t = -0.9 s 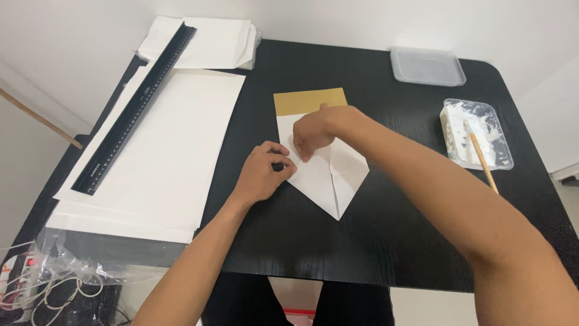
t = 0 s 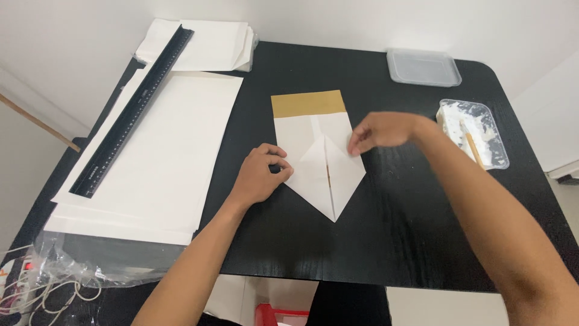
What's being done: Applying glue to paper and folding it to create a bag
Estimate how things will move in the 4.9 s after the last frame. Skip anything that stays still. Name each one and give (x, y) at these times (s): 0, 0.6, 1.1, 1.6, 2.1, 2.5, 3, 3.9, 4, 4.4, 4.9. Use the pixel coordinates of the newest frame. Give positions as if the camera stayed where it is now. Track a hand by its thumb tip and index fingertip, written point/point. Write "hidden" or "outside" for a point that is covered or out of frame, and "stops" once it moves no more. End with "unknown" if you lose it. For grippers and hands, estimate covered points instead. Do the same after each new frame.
left hand: (290, 171)/(289, 172) (290, 171)/(290, 172) (292, 172)/(290, 172) (301, 160)/(302, 157) (303, 158)/(306, 153) (303, 158)/(307, 148) (339, 153)/(339, 134) (333, 147)/(334, 147) (332, 146)/(335, 144) (326, 141)/(325, 137) (326, 141)/(327, 139)
right hand: (348, 151)/(346, 153) (334, 146)/(333, 147) (344, 148)/(343, 146) (348, 159)/(346, 155) stops

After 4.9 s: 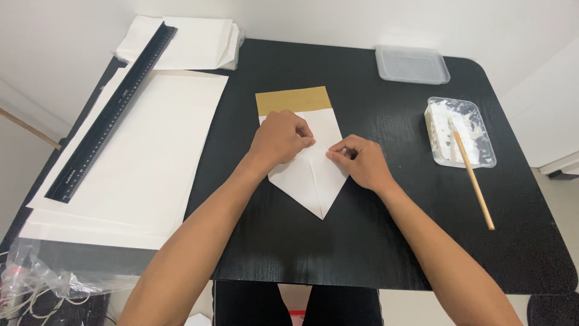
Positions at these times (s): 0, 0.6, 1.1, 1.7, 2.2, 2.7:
left hand: (309, 141)/(311, 139) (308, 144)/(310, 136) (307, 152)/(307, 146) (285, 161)/(287, 155) stops
right hand: (331, 155)/(329, 150) (330, 155)/(329, 150) (330, 155)/(330, 150) (331, 155)/(330, 150) (330, 157)/(328, 152) (296, 161)/(290, 154)

